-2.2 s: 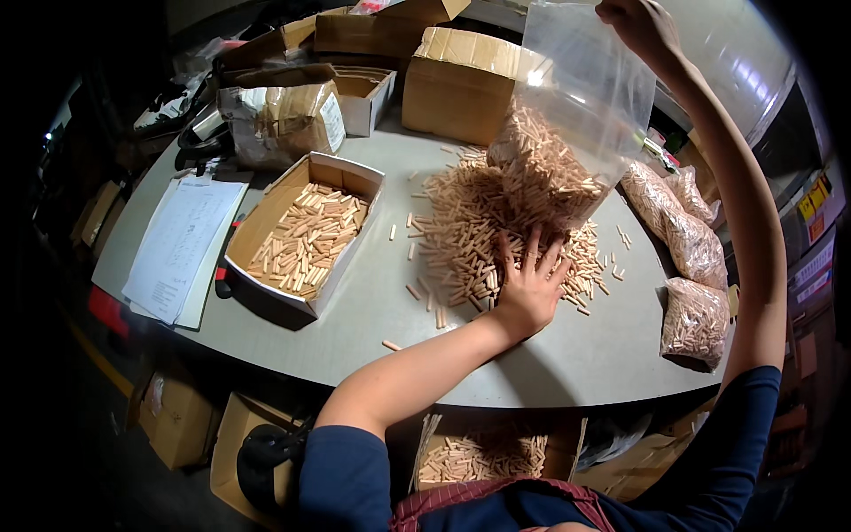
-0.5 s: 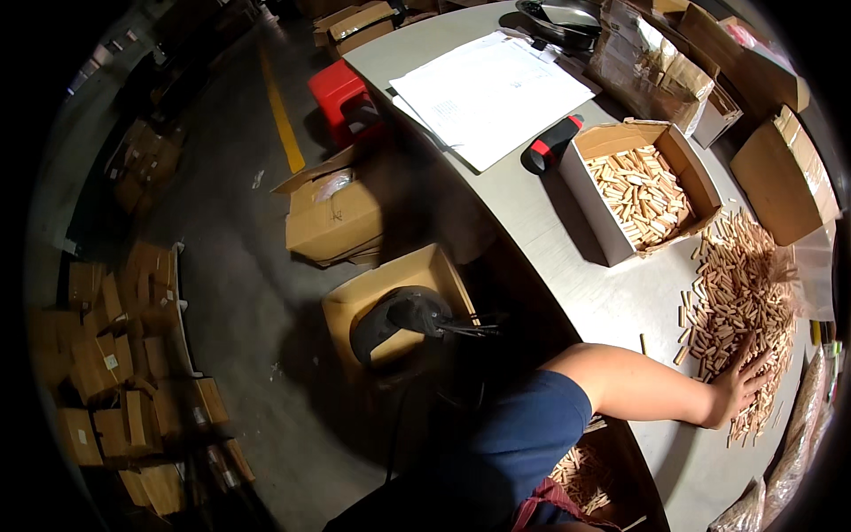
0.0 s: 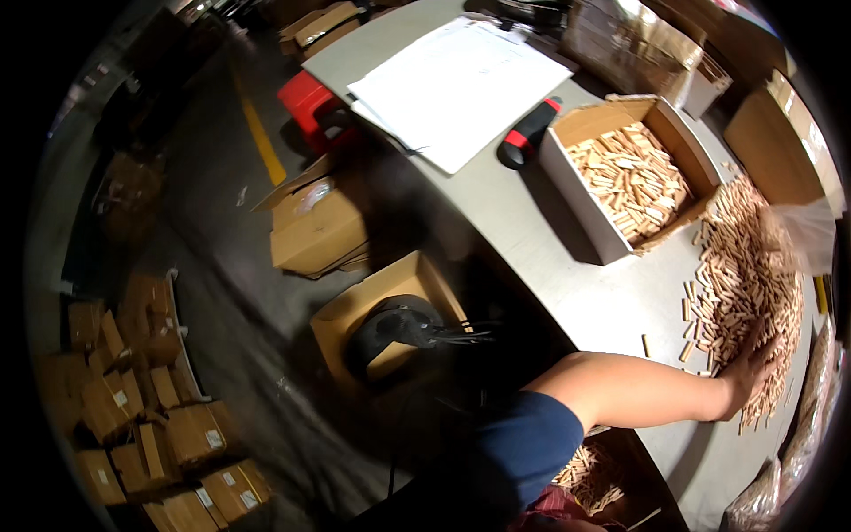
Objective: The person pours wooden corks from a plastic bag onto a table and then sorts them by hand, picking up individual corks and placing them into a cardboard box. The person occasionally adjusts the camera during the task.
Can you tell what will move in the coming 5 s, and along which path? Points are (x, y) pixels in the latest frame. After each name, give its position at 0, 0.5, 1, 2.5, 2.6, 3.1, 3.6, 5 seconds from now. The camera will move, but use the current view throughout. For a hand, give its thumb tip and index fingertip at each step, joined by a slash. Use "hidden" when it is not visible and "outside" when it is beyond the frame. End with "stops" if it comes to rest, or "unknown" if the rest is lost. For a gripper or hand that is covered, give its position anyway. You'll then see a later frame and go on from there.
left hand: (742, 401)/(767, 383) (742, 390)/(760, 371) (734, 397)/(754, 377) (761, 379)/(794, 342) (765, 400)/(790, 329) (721, 528)/(743, 514) outside outside

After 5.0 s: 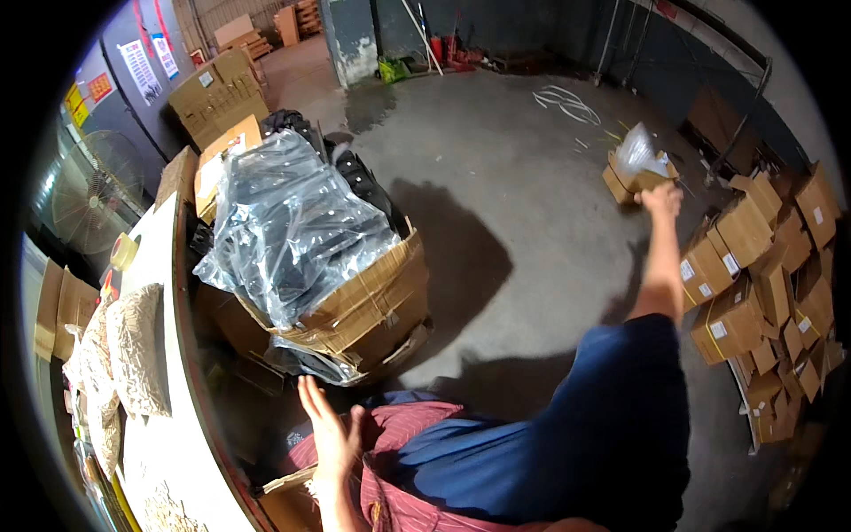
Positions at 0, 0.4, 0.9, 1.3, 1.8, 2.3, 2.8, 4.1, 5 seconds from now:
clear plastic bag: (638, 150) (671, 156) (671, 156) hidden hidden hidden hidden hidden hidden
pile of wooden corks: (170, 512) (170, 512) (170, 512) (170, 512) (170, 512) (170, 512) (170, 512) (170, 512) outside
left hand: (356, 407)/(307, 376) (327, 421)/(329, 405) (323, 440)/(328, 428) (271, 495)/(259, 479) outside outside unknown
right hand: (638, 192)/(670, 183) (478, 240)/(468, 233) (300, 326)/(300, 330) (227, 415)/(220, 429) outside/(211, 526) outside outside outside outside

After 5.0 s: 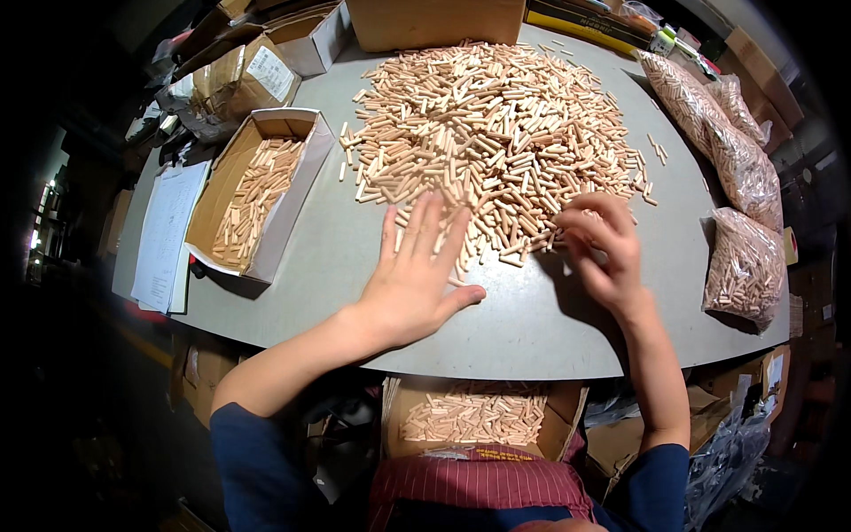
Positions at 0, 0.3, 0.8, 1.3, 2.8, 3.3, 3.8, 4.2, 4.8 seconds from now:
left hand: (472, 292)/(463, 209) (478, 299)/(477, 219) (480, 291)/(492, 235) (530, 292)/(525, 269) (491, 399)/(509, 319) (397, 315)/(395, 262) (409, 319)/(421, 268) (417, 327)/(434, 280) (439, 376)/(453, 359)
right hand: (573, 240)/(563, 218) (545, 262)/(536, 250) (544, 269)/(544, 259) (547, 276)/(542, 266) (602, 209)/(594, 189) (586, 236)/(577, 212) (536, 308)/(506, 290) (609, 233)/(593, 214) (613, 230)/(598, 216)

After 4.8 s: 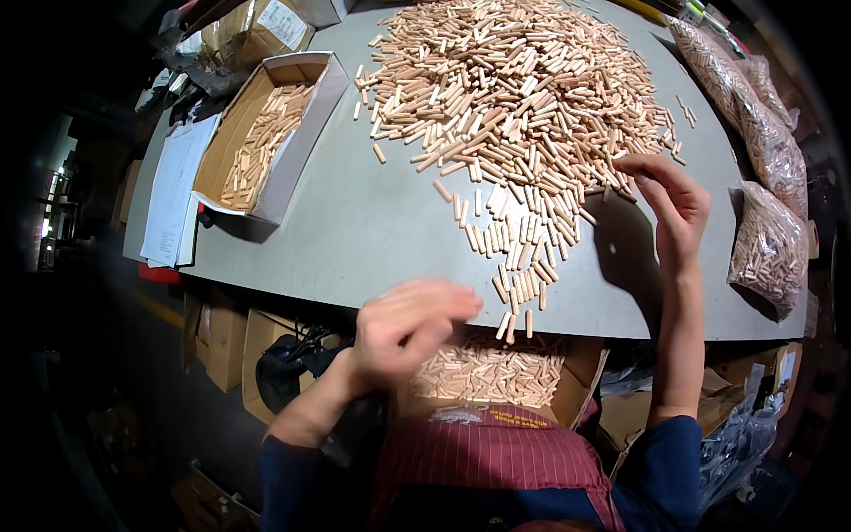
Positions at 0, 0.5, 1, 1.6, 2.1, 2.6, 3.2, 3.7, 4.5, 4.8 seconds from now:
small wooden cork: hidden hidden hidden hidden hidden hidden (546, 277) (545, 277) (578, 228) (570, 236)
left hand: (453, 323)/(469, 305) (463, 260)/(478, 205) (504, 336)/(528, 271) (461, 240)/(492, 210) (530, 340)/(563, 260) (512, 355)/(546, 277) (491, 381)/(526, 321) (476, 287)/(502, 275) (556, 240)/(558, 235) (553, 243)/(553, 245)
right hand: (641, 181)/(626, 164) (654, 167)/(641, 142) (645, 168)/(632, 151) (646, 175)/(634, 150) (643, 170)/(631, 145) (632, 175)/(621, 157) (569, 294)/(548, 274) (563, 298)/(552, 277) (589, 232)/(581, 216) (583, 236)/(575, 223)

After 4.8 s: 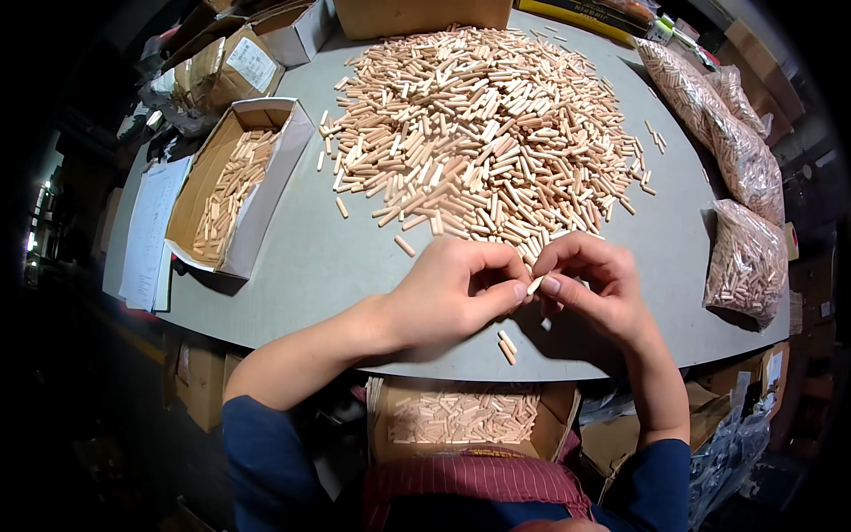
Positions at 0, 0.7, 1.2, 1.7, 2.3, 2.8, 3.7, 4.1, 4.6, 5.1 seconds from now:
small wooden cork: (535, 285) (524, 304) (517, 299) hidden hidden hidden hidden hidden hidden hidden
left hand: (517, 294)/(517, 295) (513, 304)/(510, 303) (513, 290)/(509, 302) (227, 124)/(255, 132) (380, 246)/(381, 206) (458, 329)/(429, 239) (467, 358)/(454, 268) (478, 389)/(489, 305) (343, 284)/(376, 257) (384, 302)/(395, 278)
right hand: (547, 284)/(540, 271) (543, 298)/(532, 293) (546, 301)/(533, 291) (586, 202)/(583, 182) (516, 277)/(495, 222) (495, 396)/(454, 297) (583, 186)/(576, 169) (582, 187)/(572, 171) (587, 185)/(580, 167) (537, 289)/(527, 275)

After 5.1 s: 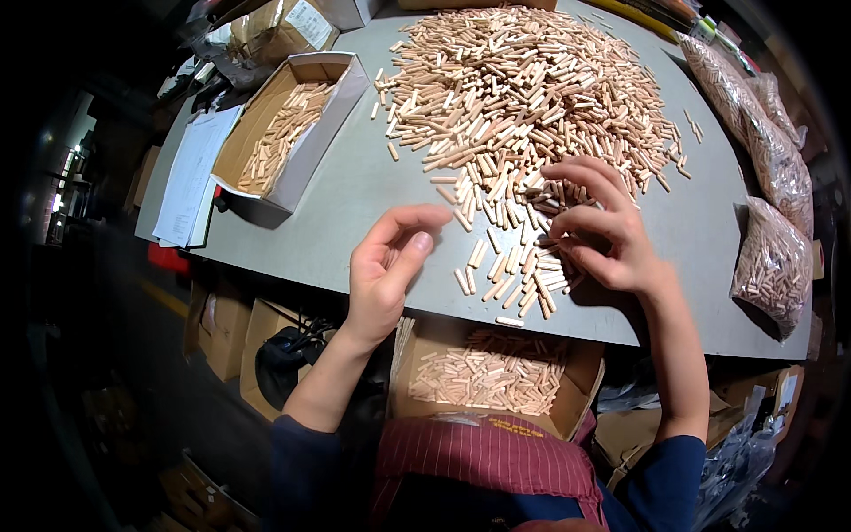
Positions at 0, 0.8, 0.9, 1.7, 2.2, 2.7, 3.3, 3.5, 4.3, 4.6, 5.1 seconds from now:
left hand: (426, 239)/(439, 219) (419, 229)/(428, 201) (420, 230)/(428, 201) (456, 249)/(472, 233) (442, 264)/(476, 244) (477, 270)/(509, 254) (525, 263)/(546, 237) (517, 266)/(536, 244) (493, 227)/(499, 218) (251, 132)/(251, 134) (419, 242)/(429, 236)
right hand: (574, 247)/(565, 232) (557, 239)/(555, 229) (564, 236)/(559, 228) (574, 246)/(556, 227) (609, 179)/(595, 165) (599, 186)/(589, 173) (609, 186)/(596, 172) (608, 187)/(595, 170) (622, 177)/(611, 158) (626, 171)/(616, 156) (593, 248)/(578, 237)

